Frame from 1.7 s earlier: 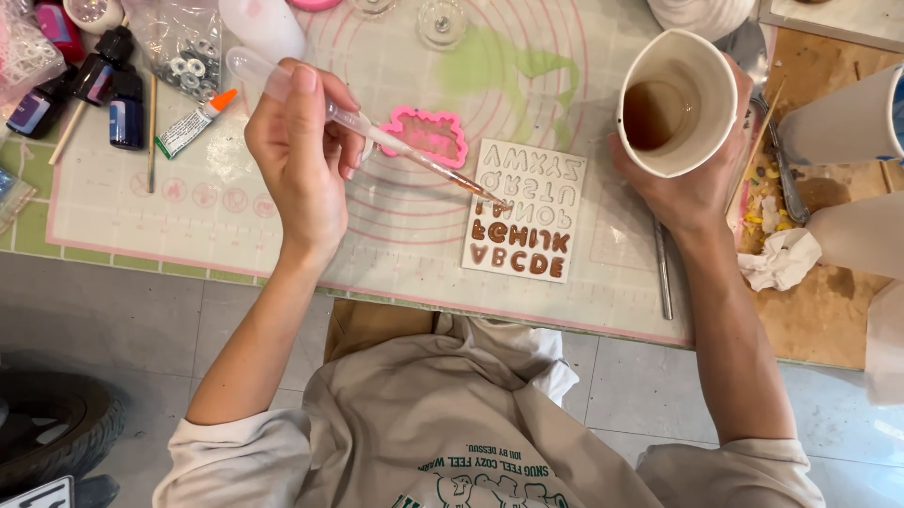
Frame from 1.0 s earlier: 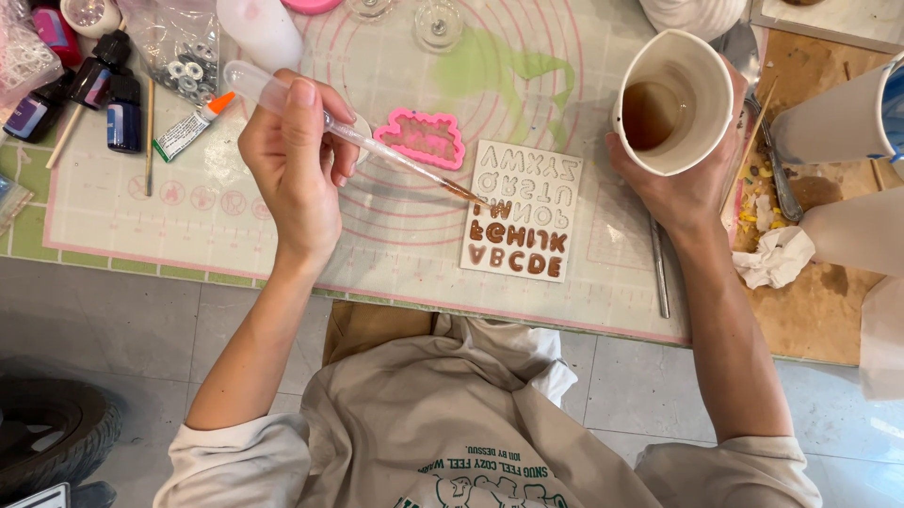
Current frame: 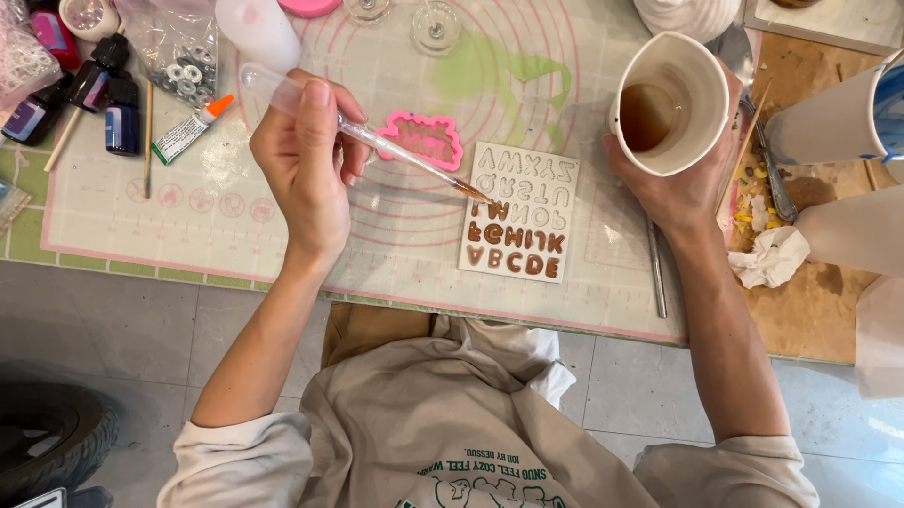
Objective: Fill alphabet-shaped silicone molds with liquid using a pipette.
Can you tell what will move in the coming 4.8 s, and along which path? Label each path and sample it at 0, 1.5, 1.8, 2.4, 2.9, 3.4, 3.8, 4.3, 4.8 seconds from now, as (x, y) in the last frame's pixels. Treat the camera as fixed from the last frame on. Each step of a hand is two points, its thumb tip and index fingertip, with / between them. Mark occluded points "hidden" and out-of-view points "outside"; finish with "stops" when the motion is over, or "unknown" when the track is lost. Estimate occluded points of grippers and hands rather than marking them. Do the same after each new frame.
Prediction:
clear plastic pipette: (367, 137) (366, 134) (325, 130) (339, 132) (337, 133) (335, 133) (339, 126) (325, 118) (395, 132)
left hand: (313, 90)/(350, 132) (305, 85)/(345, 121) (243, 76)/(294, 125) (275, 81)/(319, 127) (275, 84)/(316, 130) (270, 81)/(316, 132) (272, 73)/(315, 122) (251, 63)/(302, 114) (344, 73)/(377, 118)

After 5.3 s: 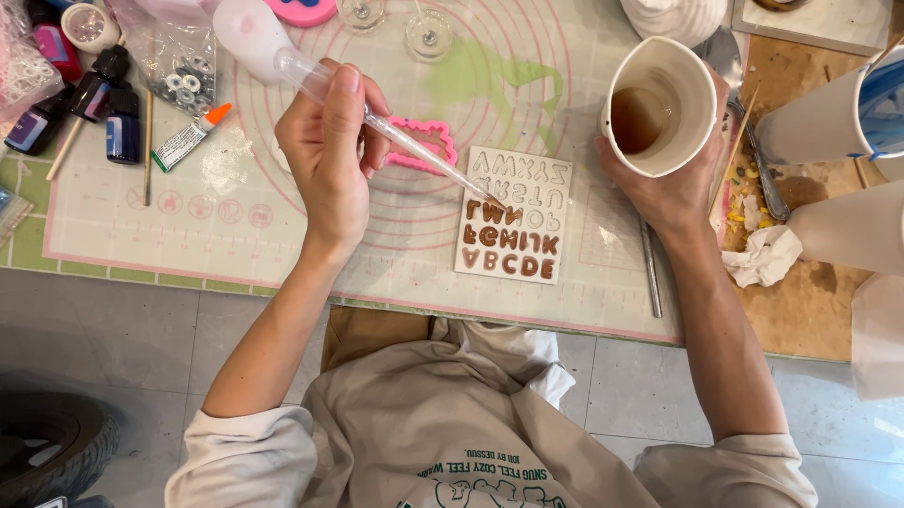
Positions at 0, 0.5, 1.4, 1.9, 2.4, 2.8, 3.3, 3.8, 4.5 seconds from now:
clear plastic pipette: (391, 134) (394, 136) (409, 102) (590, 135) (580, 132) (545, 103) (419, 133) (433, 148) (427, 135)
white paper cup of brown liquid: (662, 107) (661, 108) (649, 116) (635, 137) (640, 133) (638, 134) (650, 117) stops
left hand: (343, 79)/(376, 118) (346, 81)/(377, 124) (335, 48)/(383, 94) (610, 118)/(600, 117) (595, 119)/(594, 120) (525, 76)/(549, 92) (378, 83)/(405, 125) (396, 100)/(420, 138) (382, 80)/(412, 122)
right hand: (598, 142)/(674, 74) (598, 142)/(671, 73) (596, 140)/(668, 72) (586, 151)/(641, 88) (587, 148)/(641, 90) (586, 154)/(643, 85) (595, 143)/(664, 76) stops

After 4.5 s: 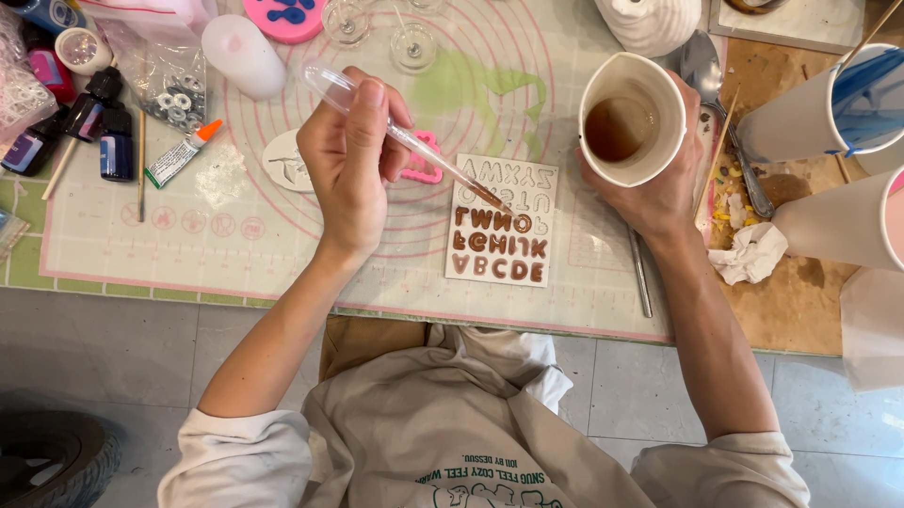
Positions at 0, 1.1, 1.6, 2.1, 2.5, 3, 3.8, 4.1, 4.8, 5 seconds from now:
clear plastic pipette: (411, 143) (448, 144) (439, 139) (441, 126) (441, 121) (448, 118) (413, 116) (421, 121) (414, 115) (399, 118)
left hand: (364, 91)/(396, 130) (415, 94)/(438, 129) (400, 90)/(430, 123) (405, 76)/(432, 113) (405, 68)/(433, 109) (413, 67)/(443, 103) (371, 64)/(401, 97) (383, 69)/(411, 106) (370, 62)/(400, 95) (346, 60)/(380, 103)

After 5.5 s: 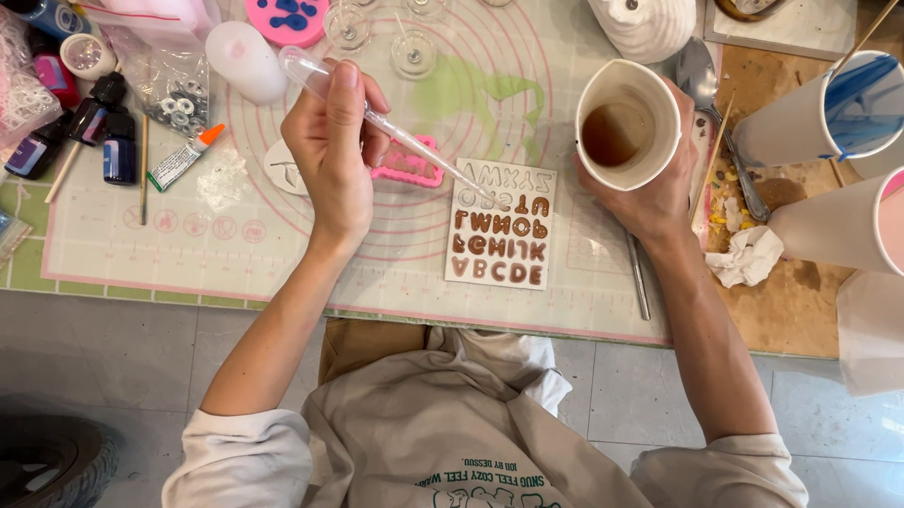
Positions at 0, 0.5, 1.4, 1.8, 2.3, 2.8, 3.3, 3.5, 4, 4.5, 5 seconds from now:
clear plastic pipette: (391, 128) (449, 76) (565, 99) (541, 99) (493, 73) (452, 82) (449, 75) stops
white paper cup of brown liquid: (629, 126) (623, 138) (630, 138) (630, 138) (640, 119) stops
left hand: (342, 75)/(373, 113) (362, 32)/(415, 68) (581, 76)/(584, 54) (543, 86)/(539, 87) outside/(393, 42) (385, 3)/(382, 61) (390, 5)/(389, 59) (391, 4)/(390, 59) (389, 3)/(390, 57) outside/(393, 57) outside/(388, 55)
right hand: (576, 152)/(636, 84) (575, 154)/(630, 85) (582, 157)/(636, 95) (583, 158)/(634, 92) (582, 151)/(649, 82) (592, 152)/(657, 77) (589, 150)/(657, 81) (589, 149)/(660, 80) (590, 151)/(656, 81) (590, 150)/(653, 83) (588, 150)/(660, 79)

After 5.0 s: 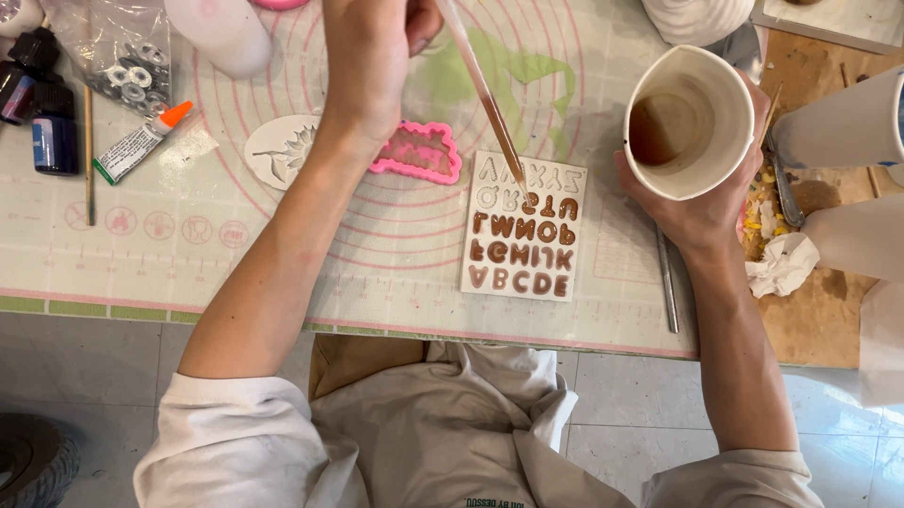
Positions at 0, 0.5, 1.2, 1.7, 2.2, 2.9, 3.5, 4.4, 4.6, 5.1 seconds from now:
clear plastic pipette: (469, 59) (459, 58) (461, 59) (462, 58) (456, 58) (452, 57) (441, 57) stops
left hand: outside/(407, 32) outside/(375, 15) outside/(384, 26) outside/(383, 27) outside/(377, 24) outside/(368, 15) outside/(354, 7) stops
right hand: (620, 152)/(714, 81) (623, 153)/(713, 83) (621, 160)/(714, 86) (618, 155)/(706, 87) (620, 155)/(709, 87) (620, 153)/(707, 87) (617, 155)/(701, 87) stops

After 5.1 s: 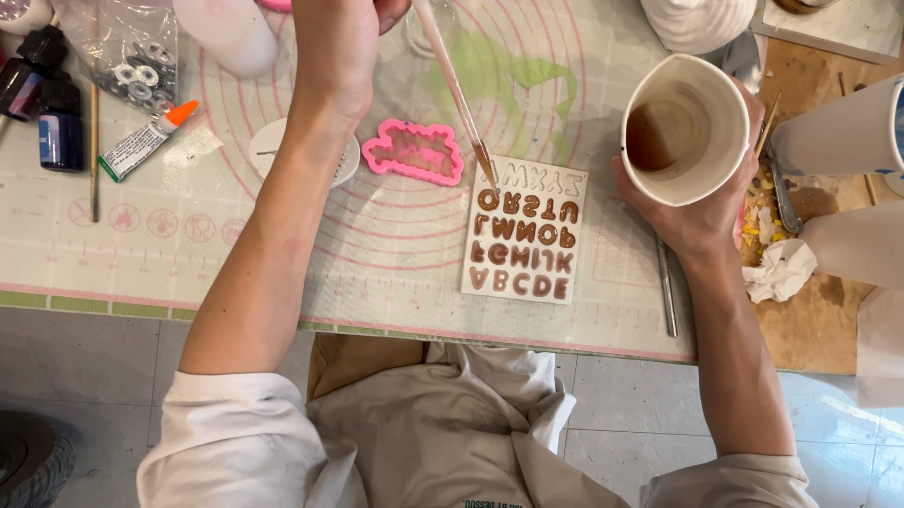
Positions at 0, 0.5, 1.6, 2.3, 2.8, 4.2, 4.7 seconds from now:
clear plastic pipette: (445, 61) (447, 59) (471, 32) (606, 149) (599, 128) (428, 42) (428, 48)
white paper cup of brown liquid: (685, 131) (684, 131) (674, 138) (647, 156) (647, 160) (660, 149) (659, 150)
left hand: outside/(362, 11) outside/(368, 14) outside (608, 110)/(617, 113) (609, 122)/(607, 128) outside outside
right hand: (618, 159)/(696, 93) (616, 161)/(701, 93) (611, 165)/(694, 94) (593, 164)/(663, 97) (593, 173)/(666, 98) (599, 173)/(668, 103) (598, 174)/(666, 105)

